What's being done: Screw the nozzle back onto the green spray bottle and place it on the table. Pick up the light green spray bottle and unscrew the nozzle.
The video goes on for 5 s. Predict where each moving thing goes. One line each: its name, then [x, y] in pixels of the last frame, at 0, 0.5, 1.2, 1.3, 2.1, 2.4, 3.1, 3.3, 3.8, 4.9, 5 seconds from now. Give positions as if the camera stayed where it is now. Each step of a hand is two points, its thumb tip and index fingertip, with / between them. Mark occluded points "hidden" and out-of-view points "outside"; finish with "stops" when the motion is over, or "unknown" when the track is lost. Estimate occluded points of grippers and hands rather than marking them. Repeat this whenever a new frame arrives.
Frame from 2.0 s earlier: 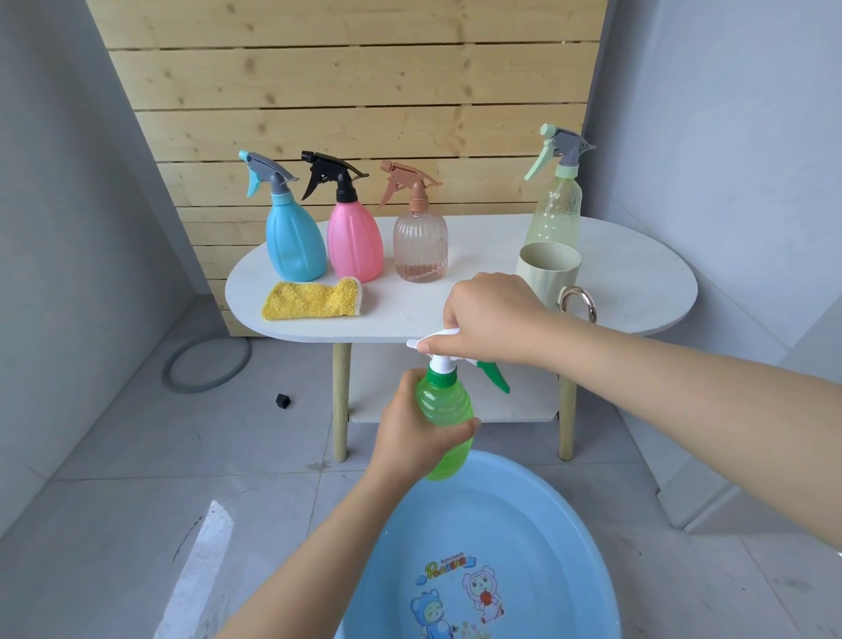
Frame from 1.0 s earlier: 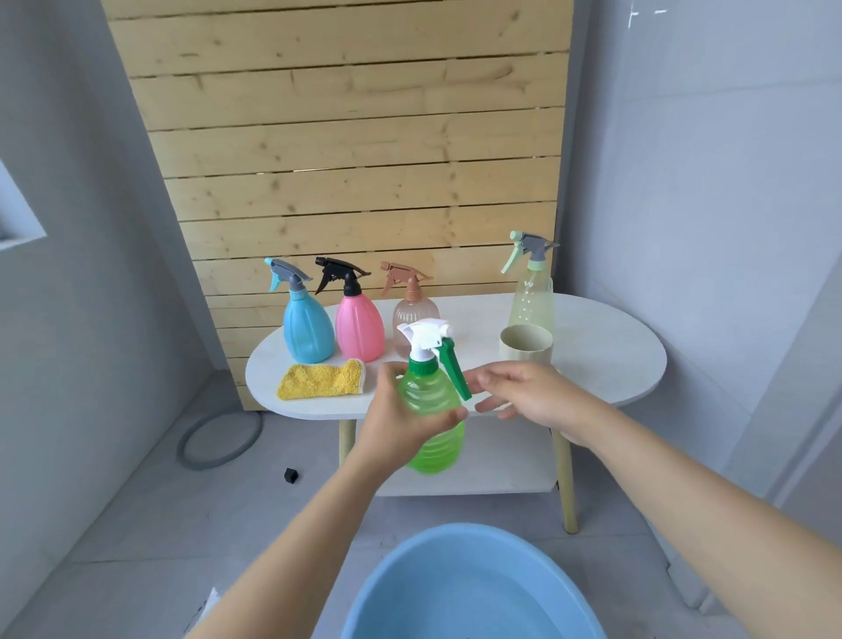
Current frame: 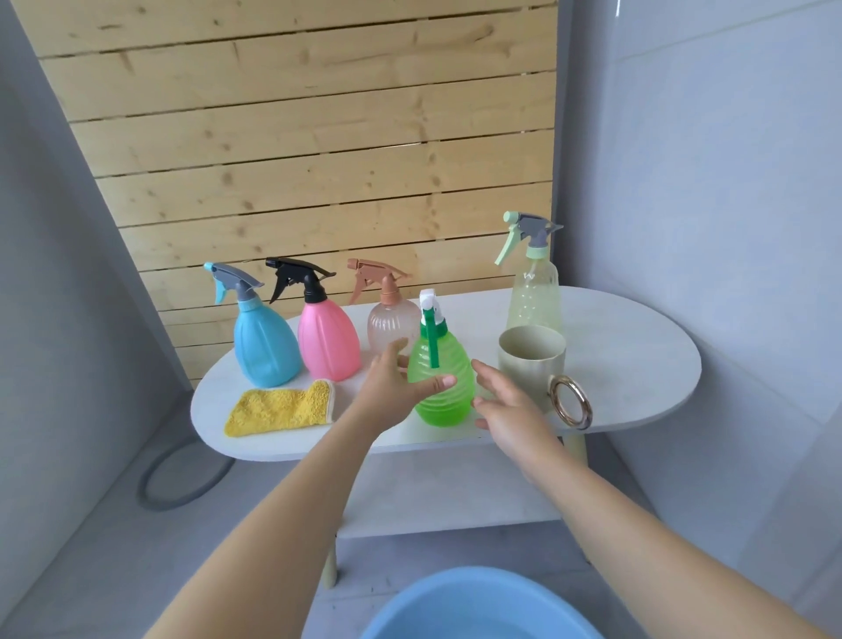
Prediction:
green ribbed spray bottle with white nozzle: [439, 366] [463, 338] [462, 311] stops
light green translucent bottle: [534, 298] [534, 298] [534, 298] [534, 298] [534, 304] [549, 305] [514, 420] [491, 532] outside outside outside
grey and light green spray nozzle: [533, 229] [533, 229] [533, 229] [533, 229] [537, 230] [553, 229] [420, 301] [400, 408] [402, 560] outside outside
left hand: [455, 376]/[410, 335] [449, 353]/[434, 348] [447, 338]/[450, 336] [447, 334]/[461, 338] [520, 249]/[522, 253] [527, 255]/[531, 266] [410, 342]/[405, 367] [384, 439]/[387, 453] [399, 556]/[387, 599] [406, 611]/[376, 591] [420, 636]/[391, 574]
right hand: [477, 396]/[467, 354] [470, 372]/[488, 347] [473, 328]/[463, 333] [476, 323]/[463, 328] [538, 257]/[540, 245] [560, 264]/[556, 247] [459, 394]/[491, 301] [426, 497]/[452, 418] outside/[448, 570] outside/[446, 612] outside/[456, 610]

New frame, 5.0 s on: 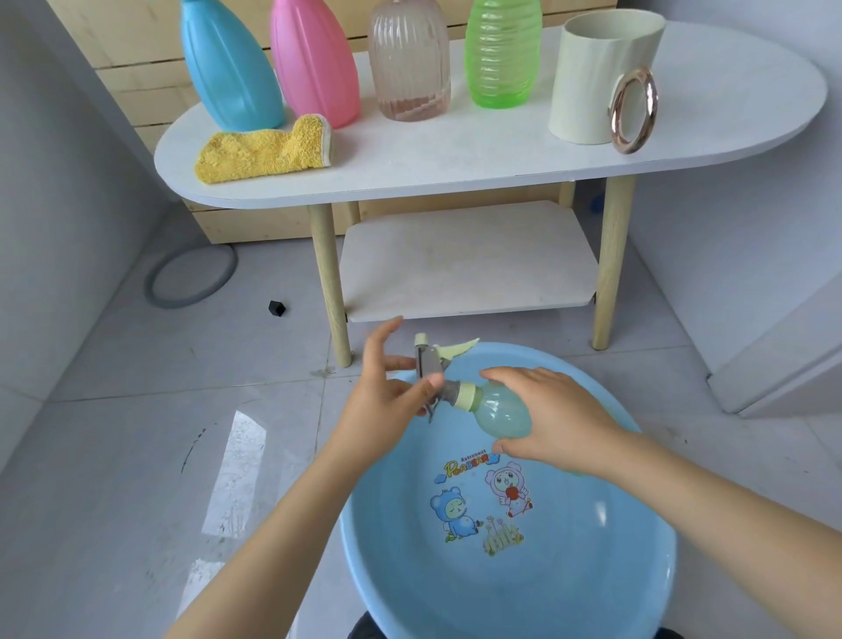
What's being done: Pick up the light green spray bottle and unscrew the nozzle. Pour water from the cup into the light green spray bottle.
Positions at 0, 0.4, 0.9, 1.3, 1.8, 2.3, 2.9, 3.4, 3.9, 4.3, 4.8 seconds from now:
light green translucent bottle: [533, 416] [547, 427] [579, 416] [597, 440] [582, 440] [564, 362] [540, 275] [543, 280] [541, 253] [494, 257] [484, 266]
grey and light green spray nozzle: [433, 377] [436, 391] [400, 383] [365, 374] [359, 370] [324, 340] [377, 168] [408, 135] [399, 142] stops
left hand: [441, 375]/[409, 324] [457, 405]/[448, 376] [398, 352]/[398, 396] [354, 343]/[360, 384] [346, 341]/[355, 381] [300, 306]/[322, 355] [352, 134]/[383, 174] [409, 136]/[416, 138] [521, 277]/[530, 181] [543, 251]/[488, 200] [530, 257]/[467, 207]
right hand: [489, 440]/[476, 361] [503, 454]/[485, 375] [528, 432]/[521, 359] [545, 433]/[554, 371] [532, 431]/[547, 371] [518, 349]/[539, 276] [484, 240]/[520, 171] [491, 247]/[528, 180] [511, 195]/[534, 150] [578, 133]/[598, 121] [641, 80]/[627, 111]

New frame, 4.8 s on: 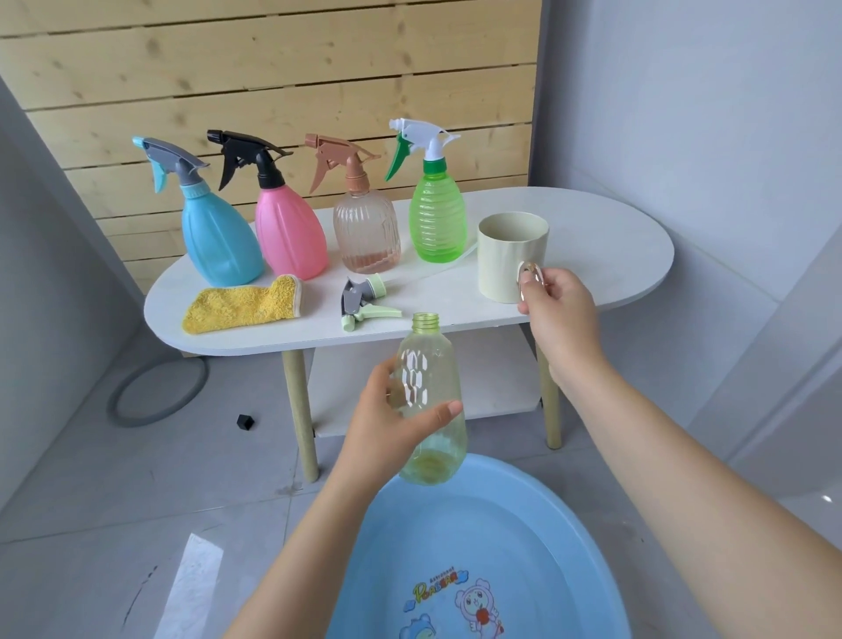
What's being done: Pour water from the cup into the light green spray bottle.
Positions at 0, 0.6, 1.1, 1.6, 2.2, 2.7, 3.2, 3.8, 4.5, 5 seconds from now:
light green translucent bottle: [429, 402] [391, 492] [396, 575] [404, 604] [412, 624] [412, 615] [419, 606] [428, 610] stops
cream cup with gold ring handle: [510, 256] [499, 413] [479, 543] [484, 566] [497, 572] [482, 556] [464, 510] [447, 505] [446, 500] [444, 497]
left hand: [460, 402]/[411, 355] [424, 504]/[386, 446] [424, 593]/[382, 534] [429, 617]/[390, 554] outside/[403, 571] [440, 637]/[402, 567] [445, 625]/[407, 561] [461, 631]/[422, 555] stops
right hand: [529, 267]/[525, 284] [536, 391]/[566, 444] [475, 505]/[520, 527] [486, 550]/[523, 566] [504, 581]/[525, 582] [496, 554]/[530, 575] [481, 529]/[503, 558] [466, 530]/[508, 555] [461, 530]/[502, 556] [461, 535]/[498, 556]

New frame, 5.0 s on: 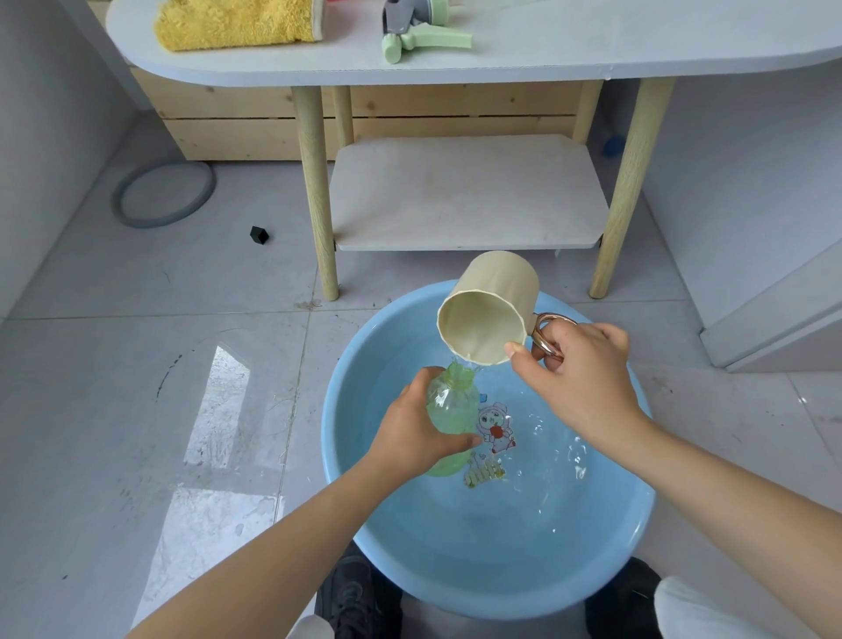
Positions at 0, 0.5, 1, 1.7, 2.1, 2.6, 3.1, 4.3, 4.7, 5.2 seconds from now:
light green translucent bottle: [451, 416] [452, 419] [453, 420] [451, 419] [449, 420] [447, 423] [437, 427] [450, 421] stops
cream cup with gold ring handle: [488, 308] [489, 304] [487, 301] [476, 306] [470, 308] [489, 312] [514, 366] [482, 328] [480, 319] [482, 314]
left hand: [482, 435]/[447, 370] [484, 437]/[447, 371] [485, 440]/[449, 374] [483, 439]/[447, 374] [481, 438]/[445, 372] [481, 439]/[444, 375] [471, 432]/[435, 383] [482, 429]/[453, 379] stops
right hand: [507, 344]/[548, 367] [511, 343]/[552, 363] [508, 341]/[544, 357] [502, 348]/[545, 356] [500, 350]/[538, 355] [499, 344]/[542, 369] [518, 380]/[549, 392] [501, 342]/[555, 367] [493, 349]/[541, 372] [504, 349]/[545, 366]

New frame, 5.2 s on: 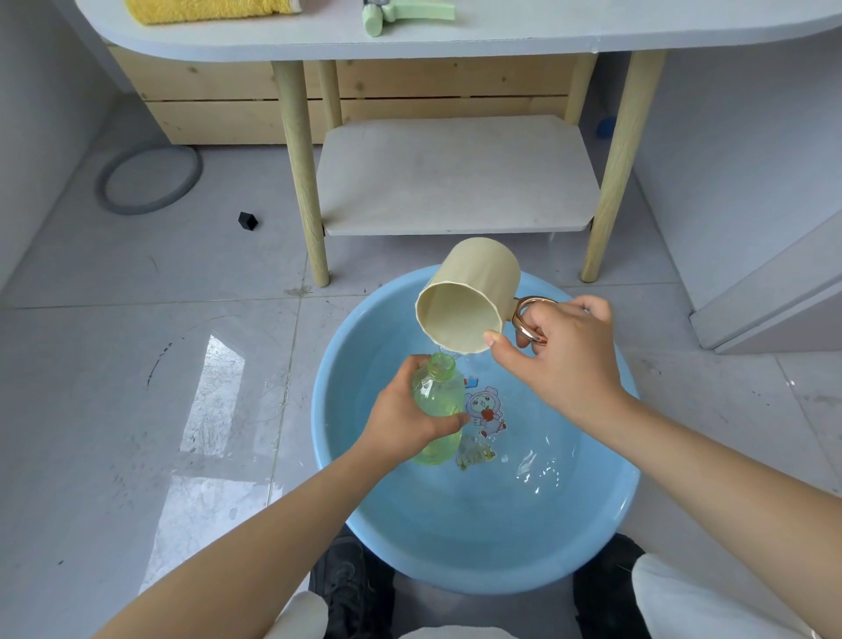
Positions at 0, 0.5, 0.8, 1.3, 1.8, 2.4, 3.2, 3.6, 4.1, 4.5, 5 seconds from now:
cream cup with gold ring handle: [468, 296] [464, 293] [462, 291] [457, 291] [453, 295] [494, 334] [490, 384] [487, 336] [469, 317] [467, 314] [469, 310]
right hand: [490, 330]/[532, 347] [486, 328]/[530, 344] [485, 329]/[528, 341] [482, 329]/[526, 340] [480, 333]/[526, 342] [514, 381]/[547, 373] [507, 381]/[552, 396] [506, 344]/[545, 369] [487, 338]/[545, 368] [490, 341]/[530, 366] [489, 341]/[533, 362]

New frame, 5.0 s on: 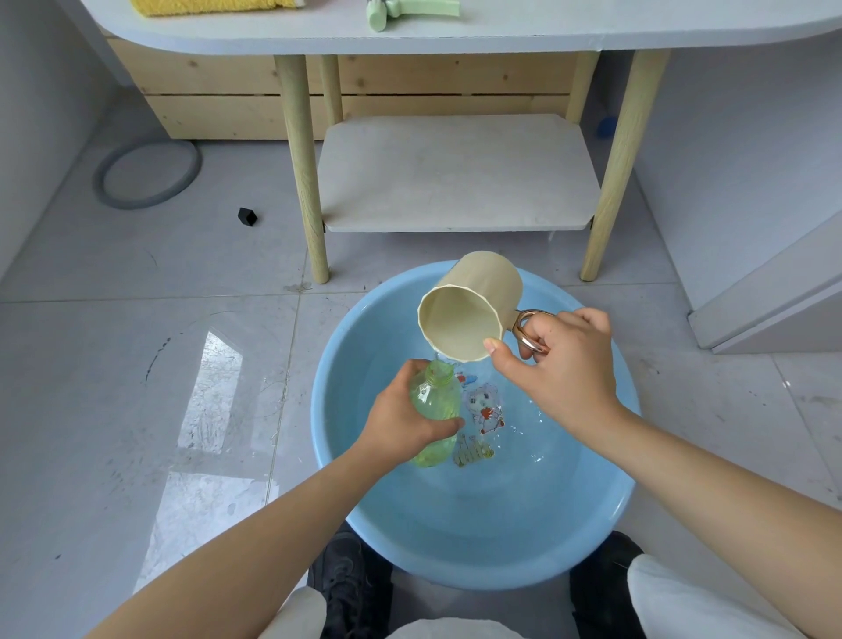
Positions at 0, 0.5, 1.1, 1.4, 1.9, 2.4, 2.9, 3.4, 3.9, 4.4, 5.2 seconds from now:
cream cup with gold ring handle: [470, 307] [470, 301] [464, 300] [461, 301] [456, 303] [447, 306] [447, 310] [516, 347] [491, 393] [486, 337] [461, 309]
right hand: [490, 338]/[533, 359] [490, 333]/[533, 352] [485, 336]/[531, 350] [484, 337]/[530, 351] [481, 340]/[528, 354] [476, 343]/[525, 351] [477, 347]/[524, 354] [523, 379]/[557, 382] [497, 400]/[533, 417] [507, 349]/[553, 373] [479, 343]/[523, 361]

